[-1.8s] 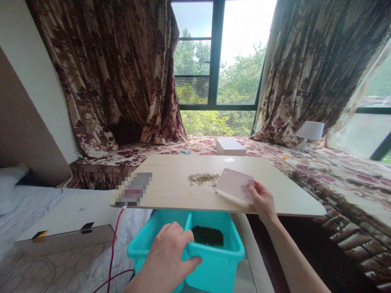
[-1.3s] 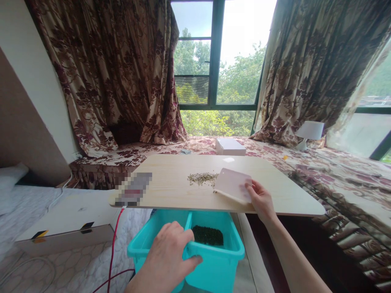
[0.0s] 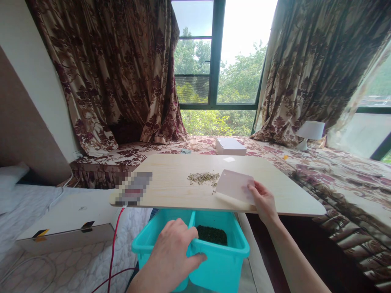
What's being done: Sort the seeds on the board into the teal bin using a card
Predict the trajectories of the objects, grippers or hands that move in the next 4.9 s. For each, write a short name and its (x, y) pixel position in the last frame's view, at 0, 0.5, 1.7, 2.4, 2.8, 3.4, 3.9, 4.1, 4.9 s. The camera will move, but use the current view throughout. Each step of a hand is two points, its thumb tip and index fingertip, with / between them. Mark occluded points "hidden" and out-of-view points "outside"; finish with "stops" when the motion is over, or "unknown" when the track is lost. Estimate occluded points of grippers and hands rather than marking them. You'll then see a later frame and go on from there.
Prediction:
translucent white plastic card: (235, 186) (232, 190) (234, 184) (227, 193) (245, 185) (245, 186) (241, 185) (242, 186) (240, 190)
teal two-compartment bin: (191, 243) (191, 243) (181, 243) (190, 244) (203, 248) (216, 247) (212, 247) (203, 247) (198, 246)
left hand: (199, 253)/(194, 246) (200, 253)/(194, 246) (189, 251)/(184, 246) (199, 255)/(193, 247) (213, 272)/(204, 255) (228, 276)/(216, 256) (222, 273)/(211, 255) (215, 267)/(205, 253) (207, 264)/(198, 253)
right hand: (248, 184)/(246, 179) (244, 185)/(242, 182) (246, 181)/(244, 178) (239, 188)/(236, 186) (256, 183)/(256, 181) (255, 185)/(255, 181) (251, 183)/(250, 180) (253, 184)/(253, 181) (252, 187)/(250, 184)

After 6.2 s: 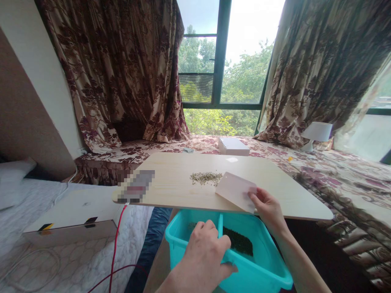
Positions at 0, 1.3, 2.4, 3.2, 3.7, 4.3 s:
translucent white plastic card: (236, 192) (244, 188) (233, 196) (235, 191) (231, 193) (221, 200)
right hand: (248, 190)/(247, 188) (256, 188)/(255, 185) (245, 194)/(243, 190) (247, 190)/(246, 187) (242, 191)/(241, 188) (235, 196)/(232, 194)

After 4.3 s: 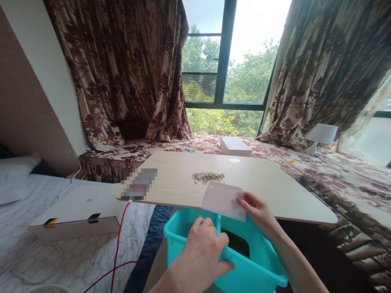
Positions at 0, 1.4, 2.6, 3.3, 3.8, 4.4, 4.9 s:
translucent white plastic card: (224, 200) (229, 188) (234, 188) (230, 189) (243, 186) (241, 187) (241, 189)
teal two-compartment bin: (219, 247) (182, 241) (217, 245) (212, 244) (190, 242) stops
left hand: (234, 270)/(222, 251) (192, 246)/(186, 243) (230, 264)/(219, 248) (225, 264)/(215, 247) (197, 255)/(192, 249) stops
right hand: (238, 197)/(235, 195) (240, 185)/(238, 183) (245, 187)/(244, 184) (243, 189)/(241, 186) (254, 183)/(253, 181) (251, 183)/(251, 181) (254, 187)/(253, 185)

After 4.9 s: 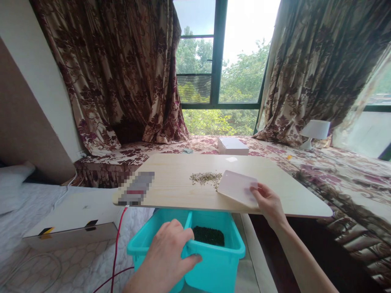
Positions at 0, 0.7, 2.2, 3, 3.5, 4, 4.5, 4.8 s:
translucent white plastic card: (238, 188) (233, 189) (236, 186) (232, 187) (228, 188) (235, 182) stops
right hand: (250, 185)/(249, 183) (245, 185)/(243, 184) (248, 183)/(247, 180) (244, 182)/(243, 180) (241, 185)/(238, 183) (247, 181)/(245, 179) stops

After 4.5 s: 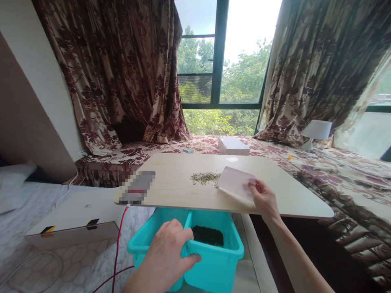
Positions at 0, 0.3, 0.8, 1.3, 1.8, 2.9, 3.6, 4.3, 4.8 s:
translucent white plastic card: (237, 184) (236, 184) (236, 186) (235, 187) (235, 188) (231, 195) (246, 183) (240, 183) (239, 186)
right hand: (247, 181)/(246, 179) (246, 181)/(246, 179) (248, 182)/(247, 180) (246, 184)/(245, 181) (248, 186)/(246, 182) (243, 190)/(240, 188) (257, 182)/(257, 179) (250, 182)/(249, 179) (250, 184)/(249, 181)

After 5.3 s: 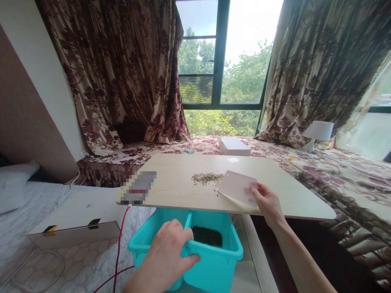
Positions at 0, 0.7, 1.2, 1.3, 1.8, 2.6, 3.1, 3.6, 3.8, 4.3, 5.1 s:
translucent white plastic card: (238, 188) (235, 186) (238, 190) (235, 193) (229, 186) (239, 194) (229, 196) (241, 189) (245, 188) (231, 189) (233, 185)
teal two-compartment bin: (186, 243) (187, 244) (186, 243) (186, 243) (186, 242) (185, 242) (183, 241) (190, 243) (209, 245) (226, 250) hidden
left hand: (195, 254)/(190, 248) (195, 256)/(189, 249) (194, 255)/(189, 247) (194, 255)/(189, 247) (193, 253)/(188, 246) (193, 253)/(189, 246) (191, 253)/(186, 246) (199, 255)/(192, 248) (223, 267)/(214, 251) (241, 275)/(229, 255) unknown
right hand: (249, 185)/(248, 182) (247, 184)/(245, 181) (249, 188)/(247, 184) (247, 189)/(245, 185) (240, 185)/(239, 182) (251, 192)/(249, 188) (243, 193)/(241, 189) (253, 188)/(251, 186) (258, 187)/(257, 184) (242, 186)/(241, 185) (242, 182)/(243, 181)

